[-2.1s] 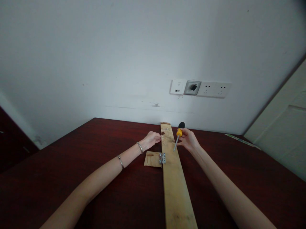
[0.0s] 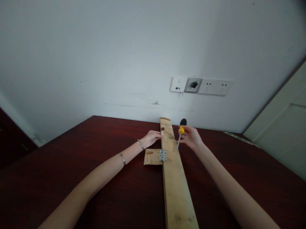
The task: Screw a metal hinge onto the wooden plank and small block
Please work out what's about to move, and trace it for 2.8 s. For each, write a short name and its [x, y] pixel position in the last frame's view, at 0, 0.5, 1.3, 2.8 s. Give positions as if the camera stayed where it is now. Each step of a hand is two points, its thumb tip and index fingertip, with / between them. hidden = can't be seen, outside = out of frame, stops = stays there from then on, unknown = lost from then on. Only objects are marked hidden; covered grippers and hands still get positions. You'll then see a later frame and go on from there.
yellow and black screwdriver: [181, 130] [186, 126] [163, 123] [163, 127]
right hand: [183, 127]/[183, 128] [186, 123]/[186, 123] [163, 125]/[170, 101] [163, 130]/[166, 108]

